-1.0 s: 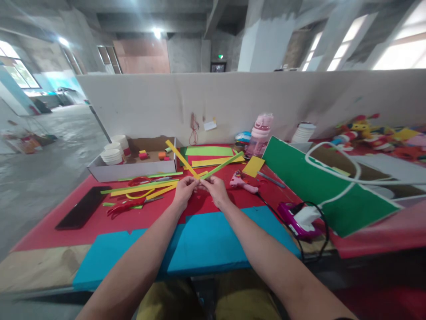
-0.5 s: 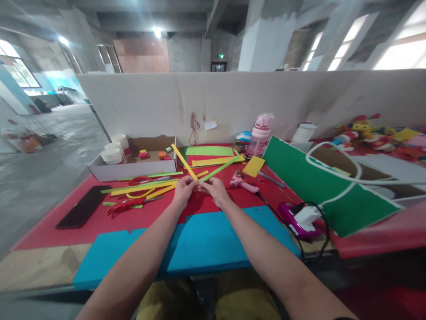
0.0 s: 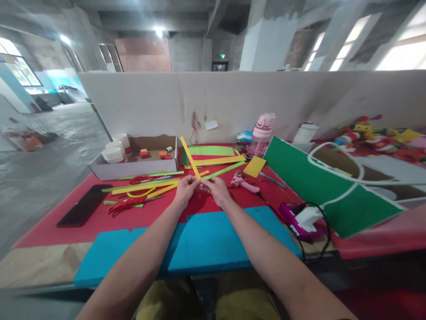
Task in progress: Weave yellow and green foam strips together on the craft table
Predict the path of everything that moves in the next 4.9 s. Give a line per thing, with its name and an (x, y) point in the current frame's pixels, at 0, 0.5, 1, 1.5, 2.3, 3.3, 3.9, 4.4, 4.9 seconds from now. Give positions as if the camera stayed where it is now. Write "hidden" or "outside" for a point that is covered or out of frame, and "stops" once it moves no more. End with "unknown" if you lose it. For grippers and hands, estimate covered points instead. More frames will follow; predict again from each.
yellow foam strip: (190, 158) (191, 157) (192, 158) (200, 155) (205, 155) (213, 160) (222, 169) (224, 174) (221, 168)
green foam strip: (222, 172) (224, 173) (219, 174) (185, 184) (178, 180) (186, 174) (190, 162) stops

